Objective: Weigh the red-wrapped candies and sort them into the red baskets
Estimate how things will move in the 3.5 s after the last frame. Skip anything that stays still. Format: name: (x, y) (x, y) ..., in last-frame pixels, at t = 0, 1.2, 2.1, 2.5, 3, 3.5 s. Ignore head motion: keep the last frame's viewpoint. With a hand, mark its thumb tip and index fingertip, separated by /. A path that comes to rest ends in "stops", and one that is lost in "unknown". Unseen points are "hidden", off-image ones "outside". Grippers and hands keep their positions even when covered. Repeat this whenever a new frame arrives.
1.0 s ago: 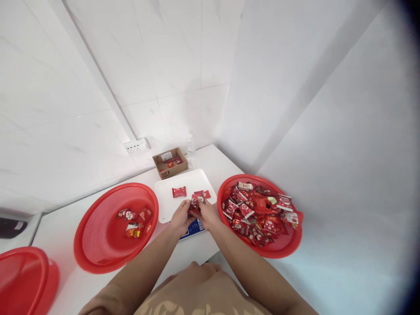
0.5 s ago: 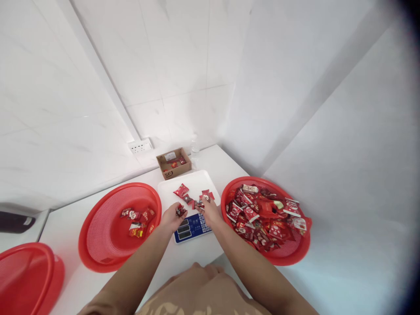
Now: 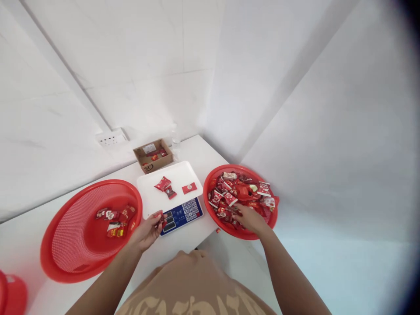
bunch of small dark red candies: (160, 223) (168, 227) (182, 230) (172, 220) (169, 202) (159, 230)
flat red candy packet: hidden hidden (182, 209) (170, 206) (178, 185) (178, 185)
small red wrapped candy: hidden hidden (189, 208) (179, 200) (191, 199) hidden
left hand: (161, 216)/(161, 212) (169, 222)/(170, 218) (185, 213)/(185, 213) (172, 208)/(173, 213) (170, 189)/(173, 192) (162, 219)/(163, 219)
right hand: (231, 213)/(230, 205) (222, 210)/(223, 199) (185, 211)/(183, 208) (180, 203)/(173, 200) (190, 202)/(185, 197) (238, 201)/(237, 189)

